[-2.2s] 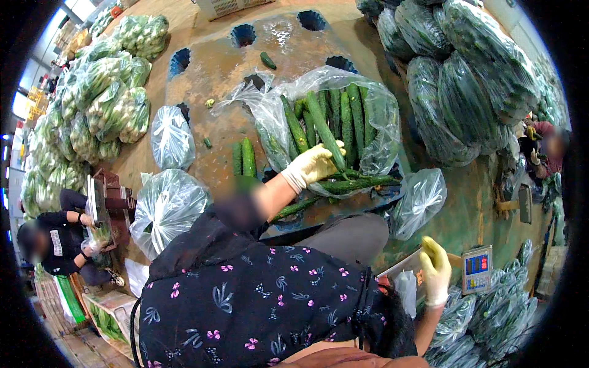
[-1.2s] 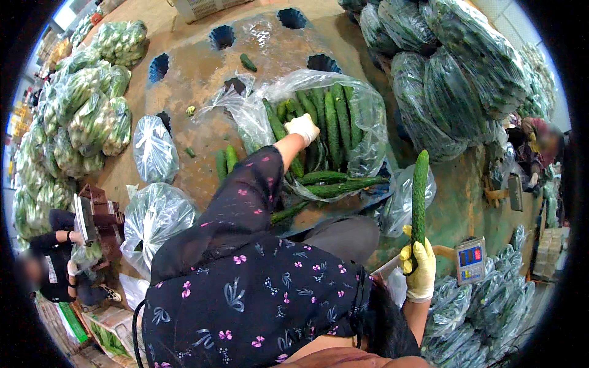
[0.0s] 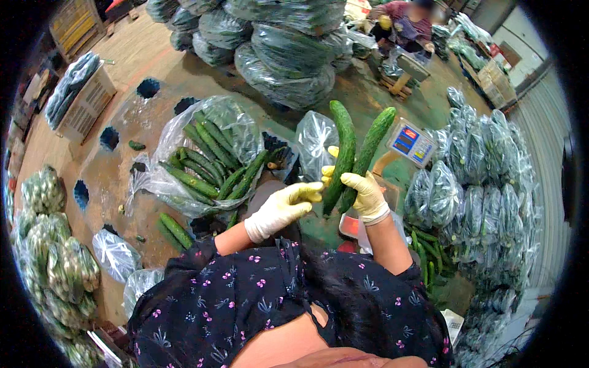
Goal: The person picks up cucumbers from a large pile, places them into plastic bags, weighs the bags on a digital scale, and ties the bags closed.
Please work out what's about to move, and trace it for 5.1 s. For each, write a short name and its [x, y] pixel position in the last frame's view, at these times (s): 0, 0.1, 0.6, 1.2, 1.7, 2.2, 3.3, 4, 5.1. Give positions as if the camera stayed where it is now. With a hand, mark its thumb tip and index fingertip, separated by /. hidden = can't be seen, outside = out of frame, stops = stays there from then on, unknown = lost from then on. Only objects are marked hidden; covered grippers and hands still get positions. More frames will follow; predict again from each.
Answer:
long green cucumber: [366, 155] [372, 158] [373, 167] [441, 250] [435, 241] [372, 224] hidden hidden hidden
curved green cucumber: [345, 155] [354, 156] [366, 188] [436, 239] [435, 227] [370, 209] hidden hidden hidden
thick green cucumber: hidden hidden hidden hidden hidden hidden [205, 167] [205, 165] [240, 143]
small clear plastic bag: [373, 235] [373, 235] [373, 235] [373, 235] [383, 225] [387, 216] [395, 198] [394, 200] [403, 197]
left hand: [311, 208]/[319, 185] [327, 194]/[329, 165] [377, 195]/[376, 172] [378, 248]/[352, 253] [376, 217]/[375, 222] [381, 183]/[388, 190] [210, 173]/[207, 172] [224, 183]/[214, 177] [252, 209]/[249, 188]
right hand: [344, 178]/[335, 153] [352, 186]/[350, 163] [365, 212]/[371, 190] [424, 240]/[433, 227] [408, 230]/[422, 211] [369, 229]/[373, 212] [414, 221]/[418, 211] [409, 222]/[413, 209] [364, 191]/[363, 171]

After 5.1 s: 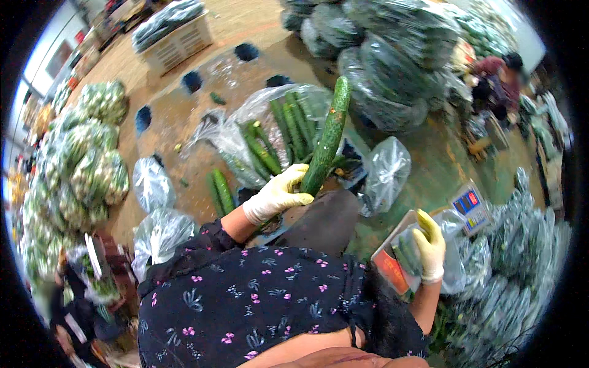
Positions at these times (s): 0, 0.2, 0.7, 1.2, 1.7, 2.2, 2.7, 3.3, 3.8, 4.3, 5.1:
thick green cucumber: [329, 138] [397, 173] [444, 254] [490, 278] [464, 268] [466, 257] [469, 270] [411, 256] hidden hidden hidden
long straight cucumber: hidden hidden hidden hidden hidden hidden hidden hidden [285, 142] [281, 137] [258, 134]
small clear plastic bag: [440, 250] [440, 250] [440, 250] [429, 252] [418, 252] [421, 254] [419, 258] [419, 252] stops
left hand: [314, 203]/[318, 182] [355, 239]/[362, 223] [399, 240]/[398, 240] [456, 231]/[454, 210] [444, 234]/[439, 233] [453, 221]/[457, 226] [444, 228]/[445, 230] [439, 223]/[445, 227] [422, 195]/[426, 180] [305, 147]/[299, 152] [284, 155]/[288, 150]
right hand: [415, 233]/[422, 214] [417, 217]/[414, 189] [443, 249]/[447, 242] [490, 270]/[496, 268] [478, 279]/[473, 263] [462, 257]/[463, 244] [471, 268]/[473, 259] [405, 264]/[410, 256] [446, 275]/[454, 272] [435, 280]/[444, 275] [433, 259]/[442, 253]

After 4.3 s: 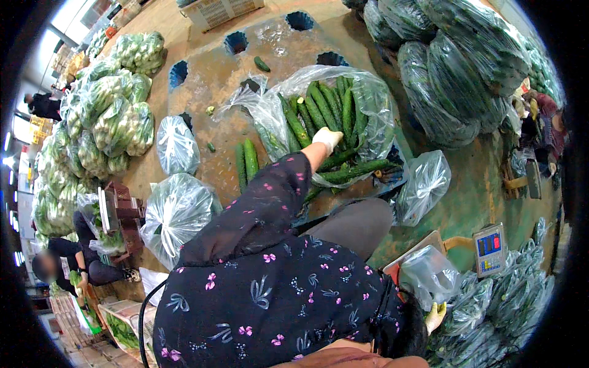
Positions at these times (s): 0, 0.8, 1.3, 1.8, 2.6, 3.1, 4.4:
long straight cucumber: [318, 120] [294, 113] [273, 96] [278, 104] [335, 113] [372, 150] [446, 262]
left hand: [341, 134]/[334, 137] [318, 140]/[324, 135] [322, 128]/[327, 112] [333, 140]/[341, 125] [391, 173]/[401, 160] [384, 156]/[396, 143] [449, 236]/[453, 229]
right hand: [434, 304]/[444, 300] [440, 283]/[450, 279] [446, 274]/[456, 268] [453, 262]/[466, 251] [391, 179]/[397, 172] [406, 237]/[406, 232] [418, 259]/[418, 245]

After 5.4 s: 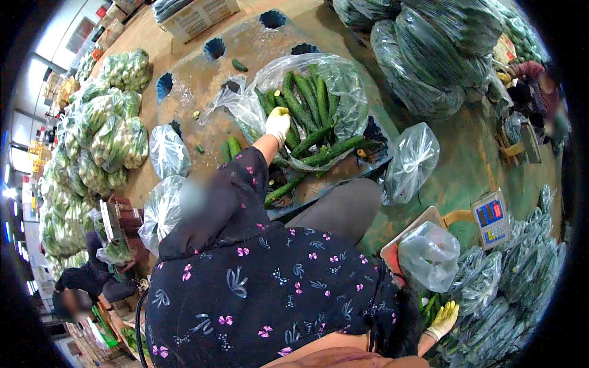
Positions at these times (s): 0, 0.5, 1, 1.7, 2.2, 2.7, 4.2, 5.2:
tapered green cucumber: [308, 99] [308, 99] [309, 95] [305, 88] [326, 111] [291, 103] [473, 212] [444, 234]
dark curved cucumber: [293, 99] [293, 99] [293, 99] [293, 99] [293, 99] [293, 99] [292, 95] [296, 83]
left hand: [288, 114]/[288, 109] [314, 128]/[307, 129] [323, 101]/[314, 107] [298, 86]/[305, 84] [331, 105]/[351, 105] [286, 94]/[313, 120] [297, 97]/[297, 95] [302, 79]/[295, 72]
right hand: [457, 308]/[457, 303] [449, 277]/[454, 272] [449, 266]/[454, 261] [420, 195]/[430, 176] [374, 187]/[390, 196] [356, 153]/[359, 120] [494, 202]/[486, 187] [436, 238]/[443, 225]

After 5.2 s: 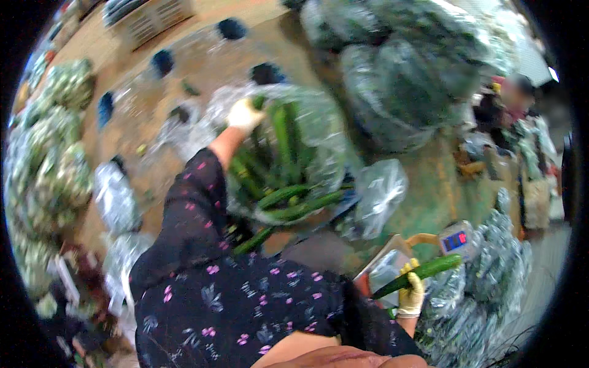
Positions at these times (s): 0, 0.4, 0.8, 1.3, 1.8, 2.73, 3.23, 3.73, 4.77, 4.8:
tapered green cucumber: [419, 274] [420, 269] [428, 283] [419, 271] [447, 285] [447, 321] [444, 338] [399, 291] hidden hidden
dark curved cucumber: [257, 115] [220, 119] [270, 153] [374, 255] [427, 283] [438, 318] [444, 326] [391, 293] hidden hidden
small clear plastic bag: [388, 276] [388, 276] [388, 276] [388, 276] [388, 276] [388, 276] [401, 283] [399, 289] [397, 284] [397, 284]
left hand: [265, 110]/[256, 100] [200, 128]/[193, 105] [225, 171]/[219, 131] [380, 257]/[392, 221] [438, 253]/[438, 239] [374, 322]/[378, 312] [406, 290]/[407, 272] [416, 280]/[420, 279] [418, 268]/[419, 268] [419, 270]/[421, 270]
right hand: [411, 275]/[415, 260] [415, 270]/[415, 253] [417, 288]/[419, 261] [383, 299]/[413, 262] [431, 297]/[435, 263] [436, 330]/[455, 297] [444, 332]/[452, 318] [410, 288]/[405, 278] [410, 321]/[428, 313] [411, 321]/[428, 312]

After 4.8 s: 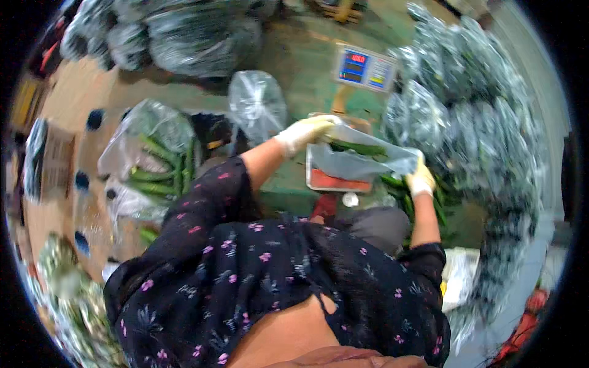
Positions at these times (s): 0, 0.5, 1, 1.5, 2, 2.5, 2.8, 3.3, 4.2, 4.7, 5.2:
slender green cucumber: hidden [144, 154] [158, 145] [140, 153] [117, 172] [122, 169] [131, 171] [128, 149] [406, 129] [427, 148] [404, 139]
left hand: [333, 125]/[342, 123] [243, 122]/[245, 108] [170, 148]/[169, 152] [155, 145]/[154, 146] [132, 166]/[132, 149] [128, 170]/[135, 150] [120, 175]/[126, 159] [112, 165]/[115, 143] [349, 152]/[349, 128] [339, 148]/[337, 148] [337, 149]/[338, 149]
right hand: [408, 176]/[420, 154] [406, 178]/[408, 172] [399, 178]/[402, 168] [398, 161]/[399, 147] [297, 125]/[290, 106] [170, 162]/[181, 155] [140, 163]/[141, 170] [159, 109]/[156, 117] [365, 152]/[360, 139] [388, 152]/[389, 139] [371, 150]/[372, 135]

